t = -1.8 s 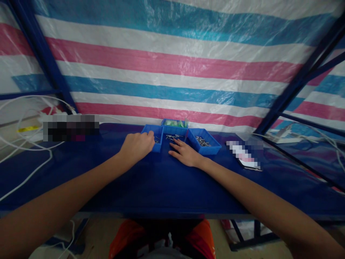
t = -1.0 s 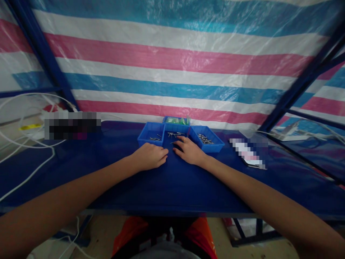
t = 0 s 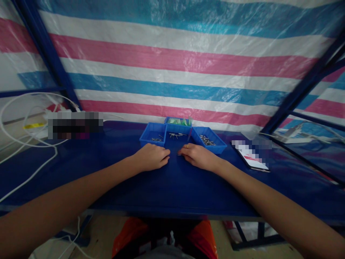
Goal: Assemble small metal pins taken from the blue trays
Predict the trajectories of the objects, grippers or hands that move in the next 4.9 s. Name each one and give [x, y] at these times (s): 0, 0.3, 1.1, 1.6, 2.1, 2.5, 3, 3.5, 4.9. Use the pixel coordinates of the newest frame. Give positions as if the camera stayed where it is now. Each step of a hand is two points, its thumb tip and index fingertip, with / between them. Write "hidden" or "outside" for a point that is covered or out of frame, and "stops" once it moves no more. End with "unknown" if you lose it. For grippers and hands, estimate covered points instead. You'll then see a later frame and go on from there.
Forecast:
small metal pin: [179, 155] [178, 155] [174, 156] [176, 154] [179, 162] [178, 158] [175, 155] [175, 154] [176, 157]
left hand: [168, 158]/[165, 158] [168, 158]/[165, 158] [170, 158]/[167, 159] [172, 155]/[171, 155] [174, 164]/[176, 163] [175, 159]/[173, 157] [172, 157]/[168, 156] [171, 157]/[168, 156] [174, 159]/[170, 160]
right hand: [184, 156]/[177, 155] [182, 161]/[172, 159] [179, 158]/[178, 158] [181, 158]/[182, 159] [179, 161]/[179, 164] [178, 163]/[177, 160] [180, 157]/[182, 159] [180, 156]/[181, 157] [180, 161]/[175, 158]

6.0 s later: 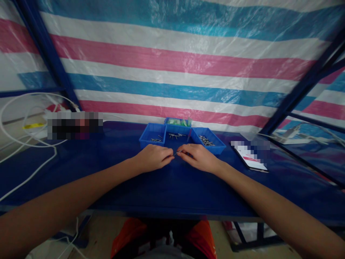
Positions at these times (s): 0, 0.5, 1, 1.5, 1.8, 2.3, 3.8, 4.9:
small metal pin: [177, 153] [176, 155] [178, 159] [175, 153] [175, 152] [174, 154] hidden hidden
right hand: [179, 155]/[177, 155] [179, 159]/[178, 160] [179, 161]/[178, 163] [179, 158]/[176, 158] [179, 156]/[176, 155] [179, 160]/[176, 155] [178, 156]/[176, 145] [182, 152]/[180, 153]

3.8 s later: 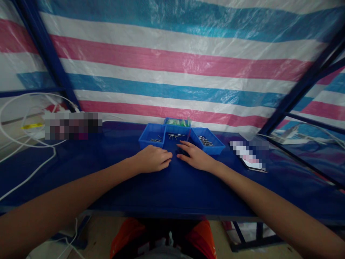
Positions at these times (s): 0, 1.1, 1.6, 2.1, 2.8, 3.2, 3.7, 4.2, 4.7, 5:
left hand: [169, 161]/[167, 160] [170, 162]/[167, 162] [169, 162]/[168, 160] [169, 162]/[168, 159] [171, 162]/[168, 162] [170, 161]/[168, 160] [172, 159]/[171, 158] [174, 166]/[174, 164] [173, 162]/[171, 161] [173, 161]/[171, 160]
right hand: [177, 156]/[175, 146] [181, 152]/[179, 153] [181, 156]/[172, 157] [179, 156]/[174, 152] [178, 159]/[175, 160] [178, 160]/[177, 160] [178, 160]/[176, 161] stops

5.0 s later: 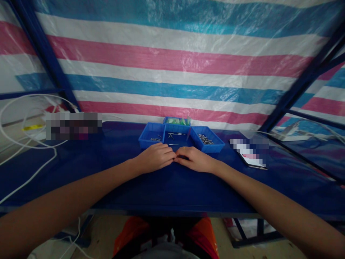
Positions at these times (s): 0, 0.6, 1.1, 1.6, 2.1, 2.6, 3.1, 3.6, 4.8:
right hand: [175, 160]/[176, 162] [179, 156]/[176, 157] [177, 160]/[176, 160] [179, 157]/[177, 157] [178, 163]/[175, 160] [183, 162]/[173, 160] [181, 154]/[177, 154] [179, 162]/[176, 161] [180, 159]/[179, 160]

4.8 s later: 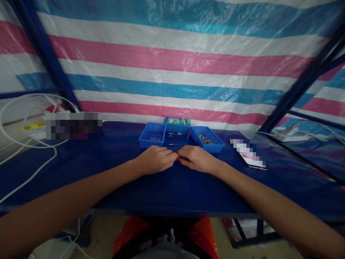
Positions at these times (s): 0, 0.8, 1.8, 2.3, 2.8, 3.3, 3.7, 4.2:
small metal pin: hidden [176, 154] [155, 132] hidden hidden hidden hidden hidden
small metal pin: [174, 144] [174, 144] [173, 145] [174, 155] stops
left hand: [174, 160]/[171, 160] [173, 156]/[174, 156] [153, 136]/[150, 137] [169, 157]/[167, 155] [168, 157]/[167, 156] [169, 157]/[167, 158] [169, 156]/[167, 156] [171, 159]/[168, 157]
right hand: [179, 159]/[179, 160] [178, 158]/[176, 158] [176, 155]/[173, 149] [179, 161]/[176, 162] [180, 162]/[176, 162] [180, 157]/[177, 156] [181, 158]/[179, 159] [181, 158]/[179, 160]

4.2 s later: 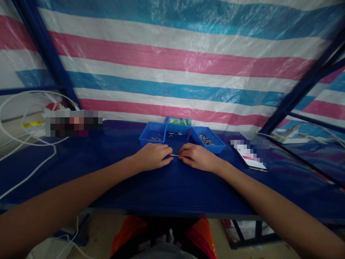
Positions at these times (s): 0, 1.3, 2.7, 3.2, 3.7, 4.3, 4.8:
left hand: [172, 159]/[168, 156] [175, 161]/[175, 160] [171, 157]/[168, 158] [170, 157]/[167, 158] [175, 157]/[172, 156] [173, 160]/[171, 161] [173, 159]/[171, 160]

